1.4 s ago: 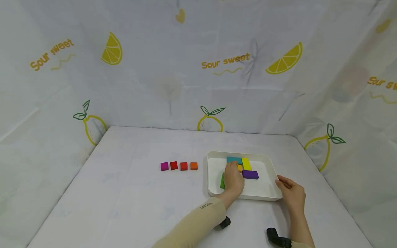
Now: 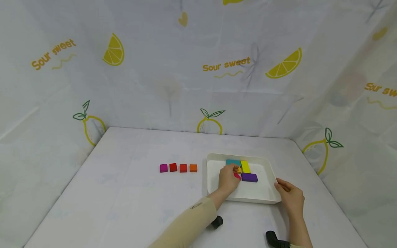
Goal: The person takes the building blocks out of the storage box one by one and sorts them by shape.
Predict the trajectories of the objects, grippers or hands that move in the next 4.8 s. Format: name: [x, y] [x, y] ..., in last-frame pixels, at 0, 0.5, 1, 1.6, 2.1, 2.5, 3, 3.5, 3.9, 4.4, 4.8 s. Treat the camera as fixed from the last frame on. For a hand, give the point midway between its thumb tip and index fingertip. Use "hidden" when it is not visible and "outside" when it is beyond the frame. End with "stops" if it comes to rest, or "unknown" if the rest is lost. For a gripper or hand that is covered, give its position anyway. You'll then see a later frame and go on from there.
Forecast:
pink-red square block: [236, 176] [230, 173] [189, 159] [159, 159] [153, 165] stops
left hand: [244, 174] [239, 170] [197, 157] [167, 156] [161, 163] [162, 165] [162, 165] [162, 162] [183, 161] [224, 171] [238, 177]

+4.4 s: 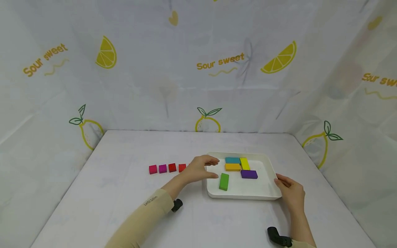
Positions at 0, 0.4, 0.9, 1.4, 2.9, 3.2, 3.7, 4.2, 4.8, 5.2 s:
purple rectangular block: [249, 174] [249, 174] [249, 174] [249, 174] [251, 178] [250, 179] [250, 180] [244, 165] [199, 165] [193, 174]
left hand: [223, 170] [237, 175] [238, 179] [236, 181] [261, 179] [258, 179] [257, 179] [250, 164] [204, 164] [198, 173]

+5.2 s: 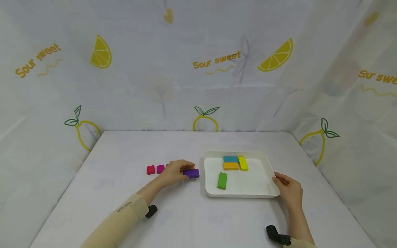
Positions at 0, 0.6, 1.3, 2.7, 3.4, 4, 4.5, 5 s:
left hand: [195, 173] [195, 176] [194, 177] [237, 168] [240, 165] [239, 164] [238, 168] [240, 169]

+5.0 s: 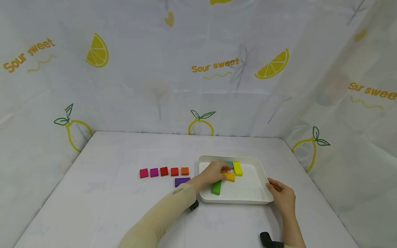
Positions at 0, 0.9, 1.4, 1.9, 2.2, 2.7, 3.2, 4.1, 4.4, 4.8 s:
orange-yellow rectangular block: [228, 176] [228, 176] [222, 170] [194, 173] [189, 184] [184, 191] [184, 194] [188, 197] stops
left hand: [234, 174] [233, 174] [227, 168] [198, 172] [192, 183] [188, 190] [188, 193] [193, 190] [210, 180] [229, 182]

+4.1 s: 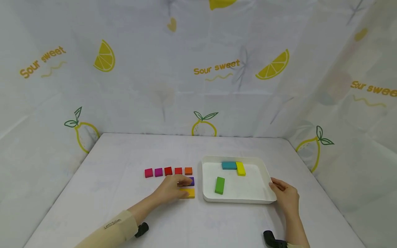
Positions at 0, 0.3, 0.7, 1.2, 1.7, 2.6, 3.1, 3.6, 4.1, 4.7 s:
green rectangular block: [220, 185] [220, 185] [220, 185] [220, 185] [221, 184] [225, 183] [226, 183] [227, 179] [211, 175] [186, 195]
left hand: [196, 189] [212, 179] [231, 181] [234, 184] [233, 186] [236, 183] [234, 184] [235, 179] [218, 175] [192, 194]

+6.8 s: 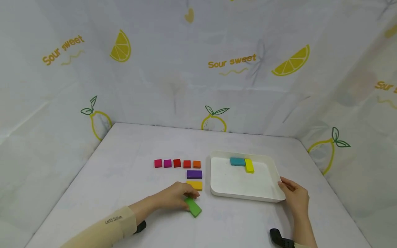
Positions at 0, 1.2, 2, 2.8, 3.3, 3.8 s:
green rectangular block: [193, 207] [194, 197] stops
left hand: [199, 204] [212, 181] [246, 163] [246, 162] [246, 162] [244, 165]

